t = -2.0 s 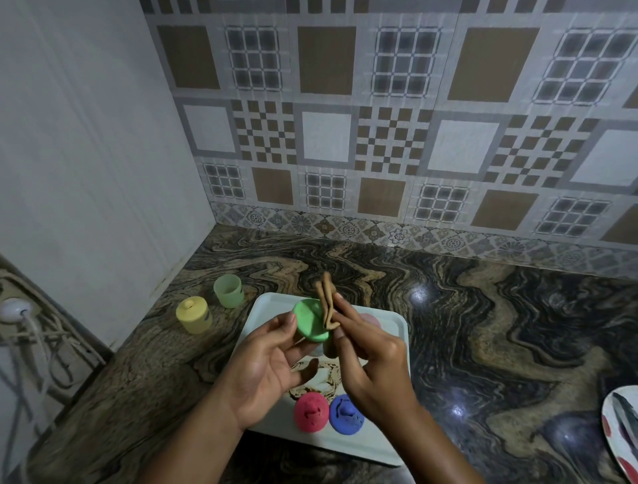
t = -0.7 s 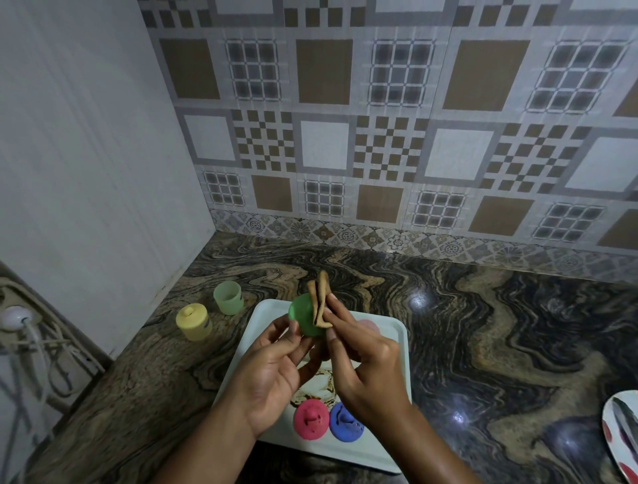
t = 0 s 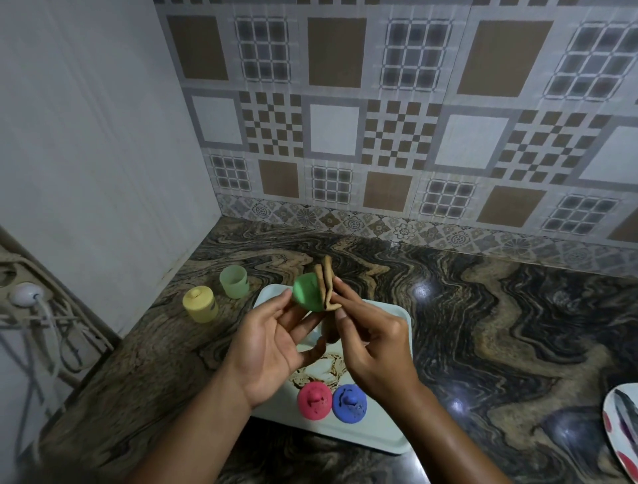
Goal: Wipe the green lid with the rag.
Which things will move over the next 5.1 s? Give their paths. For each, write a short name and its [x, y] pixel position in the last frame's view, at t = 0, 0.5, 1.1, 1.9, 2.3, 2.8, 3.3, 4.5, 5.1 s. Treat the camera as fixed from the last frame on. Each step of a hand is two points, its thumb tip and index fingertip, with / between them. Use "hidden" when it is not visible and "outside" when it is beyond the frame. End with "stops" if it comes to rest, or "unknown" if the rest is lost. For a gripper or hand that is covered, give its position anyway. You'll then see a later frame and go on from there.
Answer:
green plastic lid: [310, 292] [304, 295] [306, 296] [308, 300] [308, 300] [305, 296] [308, 298] [307, 310] [301, 324]
folded brown rag: [328, 292] [321, 292] [325, 291] [321, 285] [325, 288] [323, 295] [326, 288] [330, 304] [312, 310]
left hand: [299, 294]/[320, 286] [300, 299]/[315, 287] [296, 295]/[317, 289] [307, 314]/[317, 296] [308, 314]/[310, 304] [307, 318]/[311, 304] [312, 318]/[313, 307] [290, 310]/[294, 294] [296, 320]/[292, 307]
right hand: [342, 310]/[330, 294] [338, 309]/[324, 294] [341, 309]/[325, 293] [336, 313]/[328, 290] [338, 317]/[330, 293] [331, 324]/[323, 300] [331, 316]/[324, 292] [347, 302]/[328, 302] [326, 310]/[307, 305]

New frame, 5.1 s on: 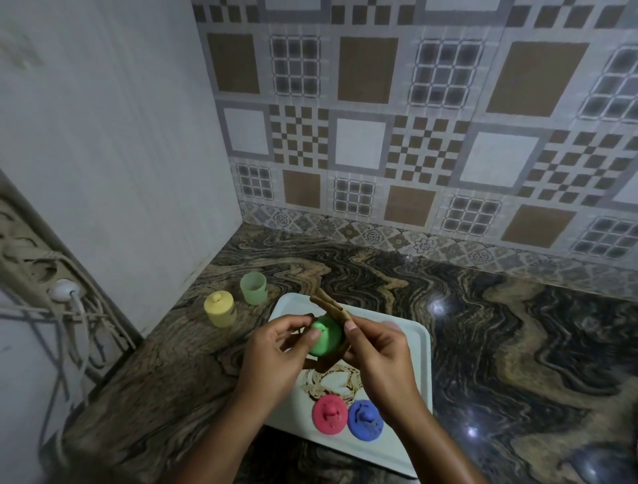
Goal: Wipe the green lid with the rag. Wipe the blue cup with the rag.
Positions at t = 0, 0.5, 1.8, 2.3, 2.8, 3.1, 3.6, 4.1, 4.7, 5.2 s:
green plastic lid: [324, 335] [314, 334] [261, 301] [251, 273] [254, 279] stops
folded brown rag: [336, 321] [319, 312] [295, 287] [271, 262] [272, 263] [273, 261] [276, 258] [331, 254] [369, 345] [363, 348]
left hand: [319, 330]/[316, 317] [308, 326]/[303, 307] [261, 296]/[258, 287] [253, 268]/[250, 268] [247, 278]/[250, 272] [249, 284]/[256, 270] [252, 275]/[250, 258] [307, 258]/[306, 239] [333, 349]/[337, 326] [331, 346]/[334, 343]
right hand: [350, 323]/[331, 317] [340, 336]/[325, 315] [304, 286]/[292, 289] [280, 260]/[276, 260] [281, 259]/[275, 255] [283, 258]/[275, 260] [286, 255]/[276, 251] [347, 249]/[333, 241] [384, 340]/[362, 326] [379, 342]/[358, 327]

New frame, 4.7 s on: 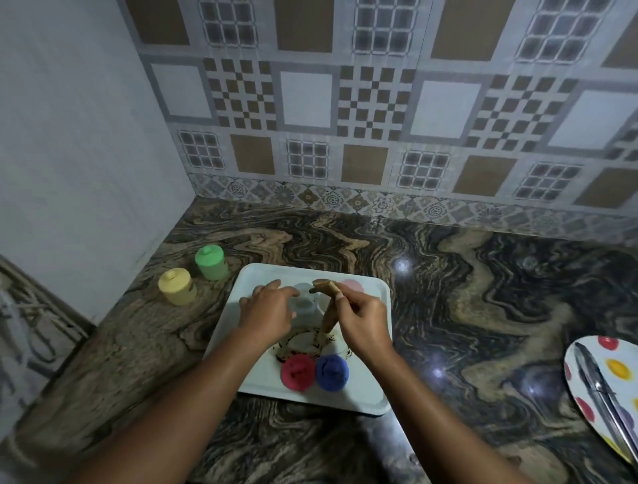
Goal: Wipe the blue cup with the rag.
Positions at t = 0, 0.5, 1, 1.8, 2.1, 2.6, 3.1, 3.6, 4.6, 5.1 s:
folded brown rag: [328, 301] [322, 306] [320, 278] [314, 238] [324, 233] [334, 234] [336, 232] [340, 230] [350, 225] [357, 226]
translucent blue cup: [304, 300] [302, 300] [298, 270] [291, 257] [300, 253] [304, 247] [306, 245] [310, 243] [320, 240] [324, 238]
left hand: [295, 311]/[298, 289] [294, 309]/[297, 305] [280, 260]/[287, 251] [283, 231]/[284, 224] [277, 234]/[281, 225] [290, 222]/[290, 217] [283, 227]/[289, 221] [281, 224]/[290, 217] [296, 216]/[305, 204] [296, 218]/[305, 205]
right hand: [342, 295]/[320, 285] [337, 298]/[316, 286] [330, 275]/[315, 262] [292, 285]/[316, 244] [303, 279]/[327, 238] [318, 270]/[336, 240] [325, 270]/[345, 237] [331, 268]/[349, 235] [342, 262]/[358, 229] [335, 263]/[359, 229]

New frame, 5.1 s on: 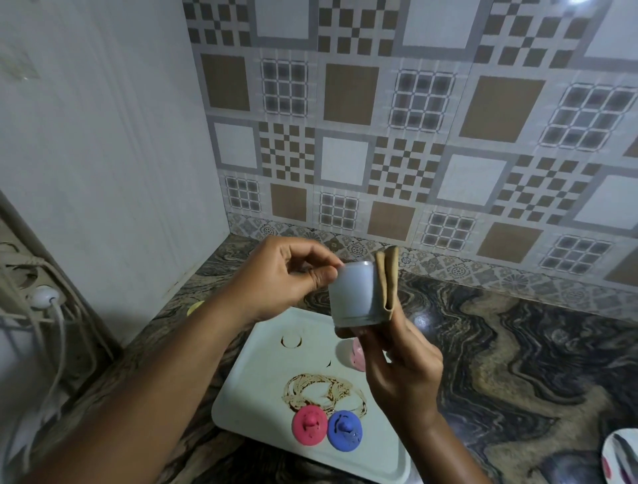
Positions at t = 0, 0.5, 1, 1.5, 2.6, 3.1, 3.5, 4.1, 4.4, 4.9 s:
folded brown rag: [387, 285] [369, 273] [384, 250] [386, 252] [410, 240] [407, 242] [383, 250] [387, 243] [401, 238] [390, 247]
translucent blue cup: [355, 293] [342, 285] [361, 263] [360, 261] [376, 247] [372, 247] [354, 255] [354, 253] [364, 247] [359, 250]
left hand: [333, 273]/[341, 262] [320, 269]/[330, 261] [347, 240]/[358, 231] [340, 247]/[352, 233] [353, 223]/[368, 207] [349, 223]/[362, 207] [355, 228]/[364, 221] [345, 226]/[355, 213] [339, 222]/[353, 207] [355, 226]/[365, 211]
right hand: [364, 319]/[388, 288] [349, 315]/[375, 277] [370, 289]/[396, 253] [373, 288]/[400, 256] [397, 276]/[421, 249] [393, 277]/[412, 250] [377, 285]/[384, 261] [375, 281]/[387, 255] [373, 282]/[407, 246] [374, 281]/[392, 257]

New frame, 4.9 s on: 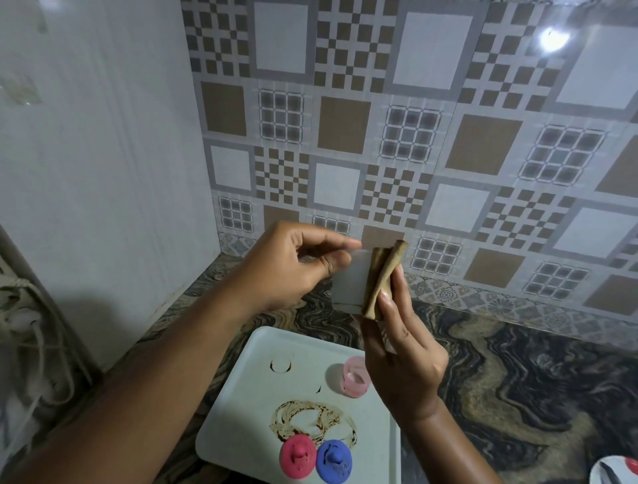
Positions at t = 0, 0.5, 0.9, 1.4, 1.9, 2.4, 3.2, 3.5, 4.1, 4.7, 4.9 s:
folded brown rag: [382, 277] [396, 273] [391, 279] [403, 276] [405, 273] [408, 271] [402, 276] [395, 279] [380, 282] [398, 271] [392, 273]
translucent blue cup: [353, 280] [365, 277] [362, 282] [368, 282] [372, 285] [375, 282] [367, 289] [362, 293] [354, 283] [364, 274] [360, 279]
left hand: [349, 257]/[359, 243] [343, 249]/[360, 233] [361, 260]/[361, 254] [349, 257]/[358, 251] [374, 263]/[376, 247] [364, 252]/[371, 233] [351, 265]/[355, 258] [367, 261]/[365, 256] [357, 255]/[360, 246] [348, 249]/[362, 236] [351, 253]/[360, 243]
right hand: [367, 310]/[384, 288] [386, 305]/[399, 282] [381, 309]/[387, 290] [383, 313]/[410, 283] [367, 310]/[403, 283] [374, 310]/[413, 279] [364, 318]/[403, 280] [363, 317]/[396, 290] [370, 310]/[386, 288] [387, 304]/[402, 283] [382, 307]/[394, 280]

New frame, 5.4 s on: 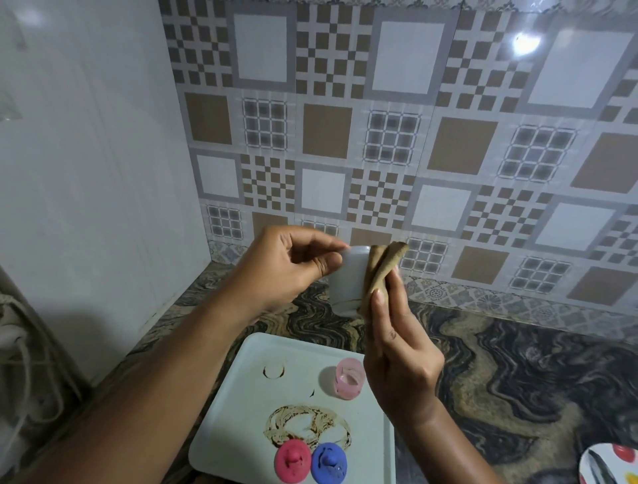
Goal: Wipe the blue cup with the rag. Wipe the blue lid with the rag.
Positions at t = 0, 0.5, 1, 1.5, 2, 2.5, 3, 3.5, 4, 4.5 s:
folded brown rag: [379, 275] [365, 278] [383, 274] [347, 277] [303, 297] [284, 308] [284, 313] [285, 305] [327, 346] [351, 446]
translucent blue cup: [350, 280] [338, 284] [344, 283] [315, 281] [270, 290] [266, 306] [263, 315] [263, 312] [264, 318] [264, 318]
left hand: [343, 260]/[351, 244] [344, 254]/[354, 242] [321, 263]/[328, 255] [305, 265]/[308, 260] [264, 297]/[270, 297] [258, 319]/[262, 325] [255, 329]/[257, 334] [266, 312]/[261, 302] [305, 330]/[299, 309] [329, 457]/[329, 442]
right hand: [375, 309]/[382, 282] [366, 315]/[360, 287] [389, 307]/[387, 281] [362, 294]/[368, 262] [314, 283]/[306, 279] [291, 295]/[284, 296] [293, 300]/[289, 298] [294, 294]/[289, 290] [345, 336]/[329, 333] [362, 437]/[348, 417]

